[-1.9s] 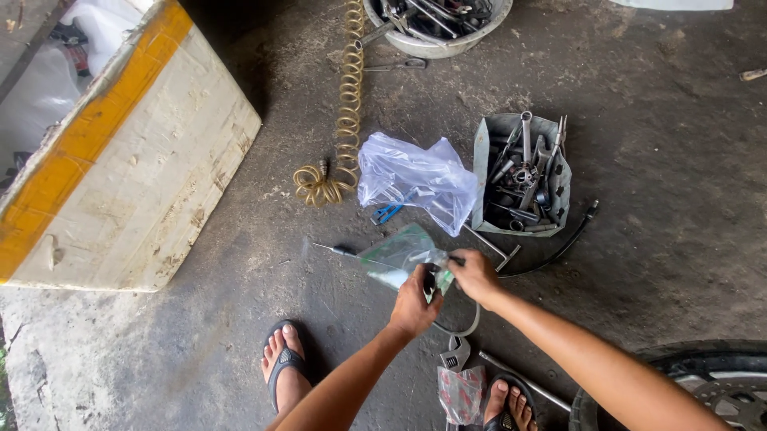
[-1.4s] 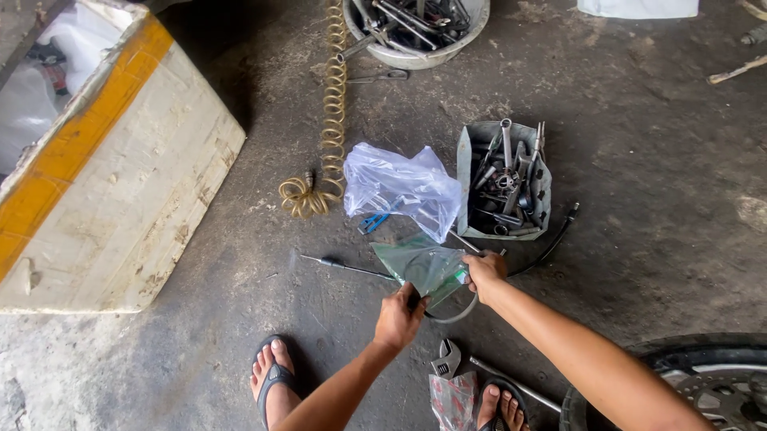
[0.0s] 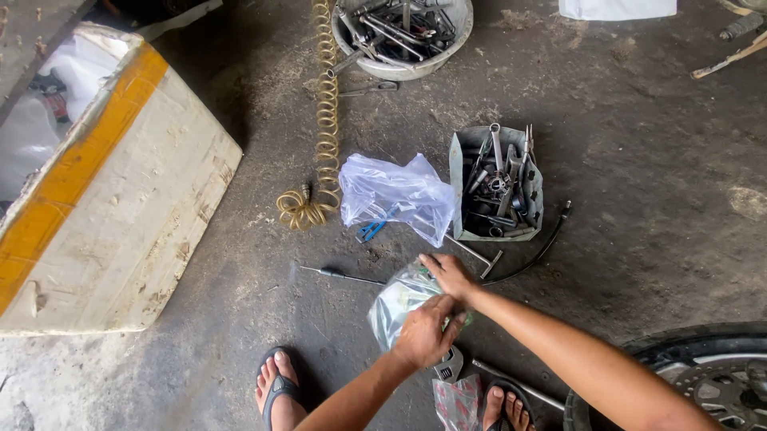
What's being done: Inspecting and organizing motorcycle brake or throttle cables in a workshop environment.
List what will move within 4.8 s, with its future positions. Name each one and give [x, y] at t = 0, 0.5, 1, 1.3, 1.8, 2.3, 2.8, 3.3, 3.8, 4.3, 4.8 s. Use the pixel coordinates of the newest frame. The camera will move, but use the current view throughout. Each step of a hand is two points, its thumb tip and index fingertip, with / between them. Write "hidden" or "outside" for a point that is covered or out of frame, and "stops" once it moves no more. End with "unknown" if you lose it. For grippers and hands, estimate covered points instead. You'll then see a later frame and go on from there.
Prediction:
clear green plastic bag with cable: [410, 306] [425, 341] [419, 358] [370, 373] stops
white plastic bag: [397, 196] [397, 196] [397, 196] [397, 196] [397, 196] [397, 176] [270, 312] [239, 313] stops
yellow coiled air hose: [325, 144] [325, 144] [325, 144] [325, 144] [325, 144] [325, 144] [325, 144] [325, 144] [332, 167] [352, 178] [337, 179]
grey tool tray with wrenches: [496, 184] [496, 184] [496, 184] [496, 184] [496, 184] [488, 195] [481, 200] [474, 168] [490, 175] stops
left hand: [459, 315]/[453, 306] [408, 290]/[408, 283] [398, 298]/[398, 292] [371, 292]/[368, 281] [336, 279]/[335, 271] [403, 229]/[420, 181] [284, 318]/[282, 316] [326, 227]/[323, 181] [321, 213]/[329, 214] [301, 257]/[296, 231] [357, 273]/[361, 262]
right hand: [422, 257]/[425, 269] [419, 274]/[423, 288] [412, 299]/[414, 297] [416, 312]/[412, 296] [458, 240]/[471, 244] [452, 258]/[452, 252] [439, 256]/[436, 246] [412, 223]/[419, 215] [379, 283]/[380, 247] [374, 301]/[380, 290] [357, 347]/[346, 331]

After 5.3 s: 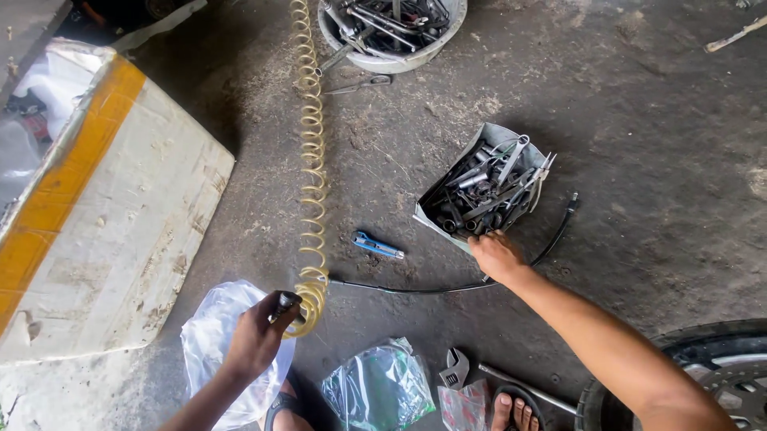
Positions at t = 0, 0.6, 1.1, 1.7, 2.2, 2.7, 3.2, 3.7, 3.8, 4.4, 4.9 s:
yellow coiled air hose: [312, 192] [330, 182] [329, 185] [333, 188] [326, 187] [320, 187] [316, 176] [308, 163] [307, 162] [316, 165] [299, 174]
grey tool tray with wrenches: [483, 189] [474, 242] stops
small metal air nozzle: hidden hidden hidden hidden hidden hidden [421, 229] [346, 267] [343, 275] [330, 278] [340, 275]
left hand: [293, 308]/[294, 301] [330, 284]/[330, 279] [332, 292]/[331, 287] [326, 291]/[325, 286] [326, 293]/[325, 289] [324, 297]/[325, 285] [333, 289]/[333, 277] [365, 289]/[355, 258] [361, 289]/[345, 245] [326, 264]/[341, 264] [330, 273]/[337, 258]
right hand: [479, 249]/[474, 239] [429, 264]/[433, 258] [445, 252]/[434, 230] [471, 225]/[462, 208] [449, 243]/[443, 234] [444, 262]/[441, 257] [416, 242]/[413, 231] [350, 281]/[344, 259] [349, 292]/[338, 258] [354, 307]/[342, 260] [368, 292]/[351, 264]

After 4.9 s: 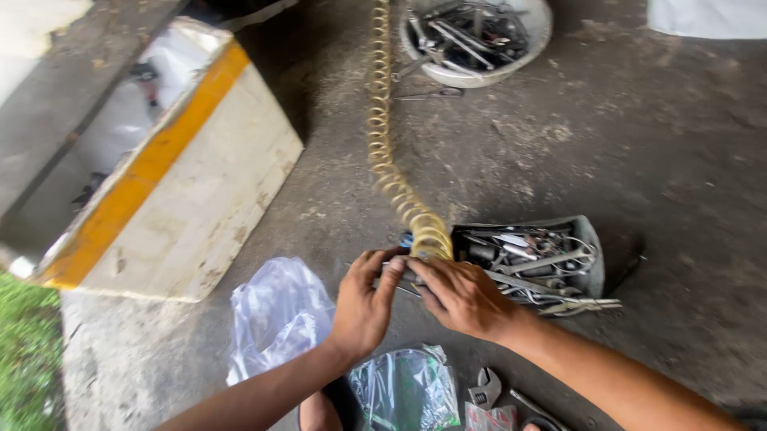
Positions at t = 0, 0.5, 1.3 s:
yellow coiled air hose: [382, 162] [368, 161] [397, 145]
small metal air nozzle: [401, 266] [442, 297] [426, 157]
left hand: [395, 262]/[401, 249] [424, 296]/[465, 305] [426, 153]/[429, 161]
right hand: [424, 288]/[415, 257] [411, 348]/[403, 319] [435, 218]/[432, 206]

